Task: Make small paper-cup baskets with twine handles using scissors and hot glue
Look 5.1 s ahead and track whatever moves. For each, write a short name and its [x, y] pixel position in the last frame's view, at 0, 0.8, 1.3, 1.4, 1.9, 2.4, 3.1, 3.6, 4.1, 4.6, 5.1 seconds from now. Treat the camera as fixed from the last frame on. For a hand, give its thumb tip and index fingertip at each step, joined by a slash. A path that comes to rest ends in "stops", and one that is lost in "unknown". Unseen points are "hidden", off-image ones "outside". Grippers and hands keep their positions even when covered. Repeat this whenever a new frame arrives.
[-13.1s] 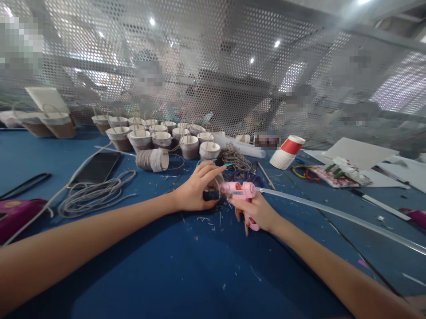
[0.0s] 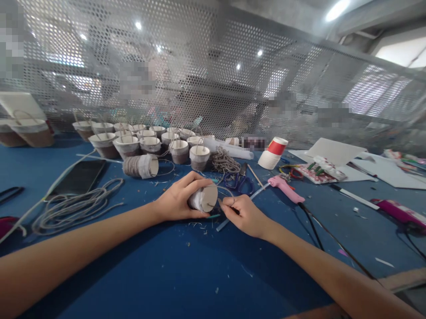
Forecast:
twine-wrapped paper-cup basket with handle: [203, 196] [196, 181] [198, 201] [198, 206] [214, 187] [198, 178] [202, 181] [202, 183] [206, 181] [205, 190] [214, 194]
left hand: [207, 217]/[214, 182] [199, 191]/[196, 164] unknown
right hand: [223, 207]/[235, 216] [239, 194]/[235, 204] [217, 219]/[222, 180] [217, 224]/[222, 177] [220, 209]/[234, 174] [219, 211]/[228, 203] [219, 205]/[220, 209] [216, 209]/[215, 212] [234, 196]/[231, 201] [233, 207]/[234, 172] [222, 214]/[230, 173]

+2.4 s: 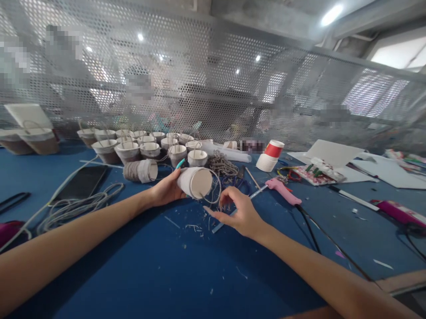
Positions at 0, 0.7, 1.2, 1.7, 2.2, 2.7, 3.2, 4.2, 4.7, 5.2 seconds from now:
twine-wrapped paper-cup basket with handle: [194, 182] [197, 185] [197, 186] [202, 184] [201, 193] [208, 197] [203, 187] [199, 189] stops
left hand: [182, 167]/[197, 173] [186, 170]/[200, 168] [187, 173]/[199, 167] [192, 170]/[202, 185] [201, 185]/[199, 207] [201, 174]/[212, 210] [194, 184]/[203, 176] [190, 181]/[200, 176] [192, 188]/[204, 176] [193, 188]/[204, 177]
right hand: [213, 212]/[222, 205] [213, 207]/[214, 211] [209, 211]/[210, 214] [226, 198]/[224, 203] [227, 209]/[227, 175] [215, 215]/[223, 176] [223, 207]/[228, 184] [224, 198]/[226, 211] [225, 197]/[230, 211] [224, 195]/[229, 208]

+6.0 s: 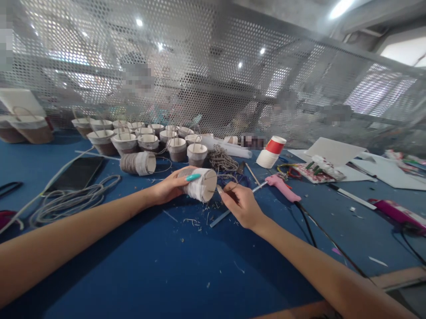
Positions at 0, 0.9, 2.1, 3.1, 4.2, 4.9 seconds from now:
left hand: [191, 179]/[200, 171] [195, 181]/[204, 178] [190, 174]/[198, 171] [191, 175]/[199, 170] [191, 168]/[199, 173] [197, 168]/[199, 192]
right hand: [221, 193]/[227, 201] [229, 188]/[233, 199] [220, 198]/[222, 210] [221, 196]/[221, 208] [226, 198]/[225, 186] [232, 209]/[230, 164]

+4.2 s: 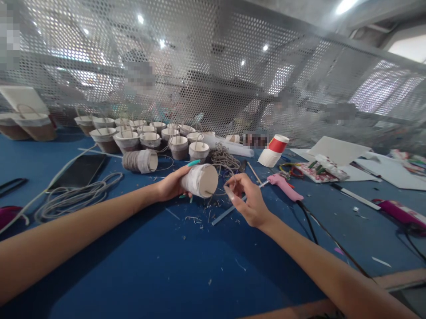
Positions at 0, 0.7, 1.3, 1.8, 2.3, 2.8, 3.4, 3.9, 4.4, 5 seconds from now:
twine-wrapped paper-cup basket with handle: [199, 180] [201, 188] [203, 193] [204, 193] [206, 183] [205, 179] [205, 183] [205, 183] [205, 182] [196, 172]
left hand: [192, 166]/[201, 172] [199, 166]/[201, 190] [201, 171]/[198, 195] [201, 172]/[199, 191] [195, 180]/[206, 170] [191, 175]/[203, 167] [193, 177]/[205, 170] [192, 177]/[204, 170] [194, 182]/[204, 171] [195, 179]/[192, 167]
right hand: [228, 197]/[227, 184] [234, 207]/[233, 162] [223, 224]/[218, 180] [224, 223]/[220, 179] [238, 202]/[239, 169] [234, 185]/[234, 195] [233, 185]/[236, 196] [233, 186]/[235, 197] [237, 187]/[232, 185] [251, 178]/[238, 173]

